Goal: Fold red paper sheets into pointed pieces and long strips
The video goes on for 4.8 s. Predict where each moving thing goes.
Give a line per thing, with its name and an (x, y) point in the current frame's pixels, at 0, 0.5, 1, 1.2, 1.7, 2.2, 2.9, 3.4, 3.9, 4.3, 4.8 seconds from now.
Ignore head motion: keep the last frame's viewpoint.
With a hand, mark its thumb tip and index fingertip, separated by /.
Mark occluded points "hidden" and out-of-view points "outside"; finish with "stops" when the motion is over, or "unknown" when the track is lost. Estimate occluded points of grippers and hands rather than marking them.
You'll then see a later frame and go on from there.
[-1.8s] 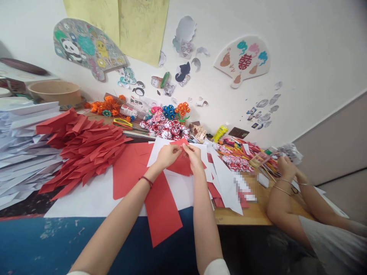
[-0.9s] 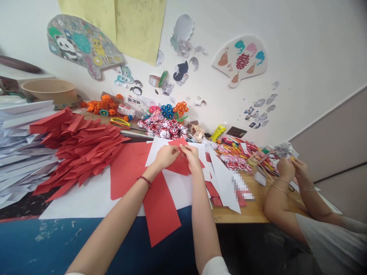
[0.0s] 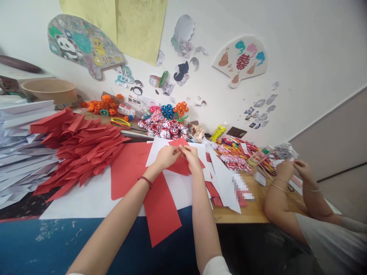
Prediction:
right hand: (181, 145)/(179, 150) (185, 142)/(182, 144) (201, 139)/(192, 144) (190, 141)/(187, 144) (189, 142)/(186, 145) (187, 142)/(185, 144) (185, 143)/(182, 146) (188, 142)/(184, 144) (193, 141)/(190, 143) (196, 141)/(193, 144) (197, 141)/(195, 144)

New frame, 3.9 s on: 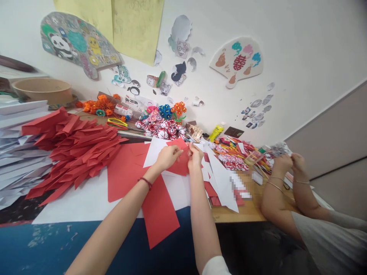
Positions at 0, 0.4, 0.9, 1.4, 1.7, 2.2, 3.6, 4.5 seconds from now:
left hand: (183, 151)/(180, 157) (184, 152)/(178, 160) (183, 154)/(180, 161) (179, 156)/(175, 164) (178, 149)/(174, 154) (179, 149)/(175, 155) (178, 146)/(176, 154) (180, 147)/(178, 154)
right hand: (192, 141)/(188, 143) (194, 141)/(191, 145) (195, 142)/(193, 144) (201, 143)/(199, 146) (193, 141)/(191, 144) (186, 142)/(184, 145) (182, 144)/(181, 147) (181, 144)/(179, 146)

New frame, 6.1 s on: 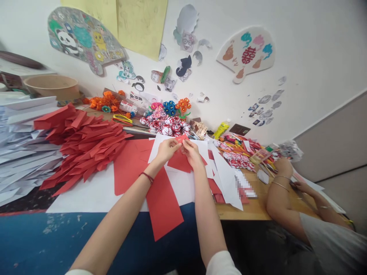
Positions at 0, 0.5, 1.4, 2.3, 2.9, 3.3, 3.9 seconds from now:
left hand: (183, 144)/(179, 147) (164, 140)/(164, 141) (124, 133)/(125, 133) (169, 133)/(169, 134) (175, 138)/(175, 133) (169, 132)/(168, 130) (131, 119)/(133, 122)
right hand: (184, 142)/(183, 144) (184, 141)/(184, 142) (182, 142)/(180, 143) (181, 143)/(178, 144) (177, 145)/(173, 145) (176, 146)/(175, 149) (175, 147)/(172, 149)

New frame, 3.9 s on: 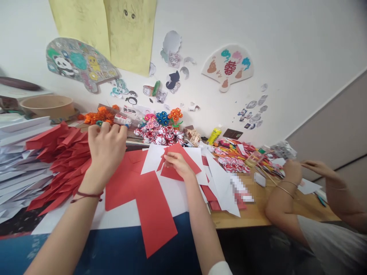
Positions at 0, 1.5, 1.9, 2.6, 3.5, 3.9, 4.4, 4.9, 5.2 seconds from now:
left hand: (121, 134)/(123, 136) (160, 156)/(158, 159) (159, 157)/(158, 160) (160, 158)/(159, 161) (160, 158)/(158, 161) (163, 156)/(161, 159) (165, 157)/(163, 160) stops

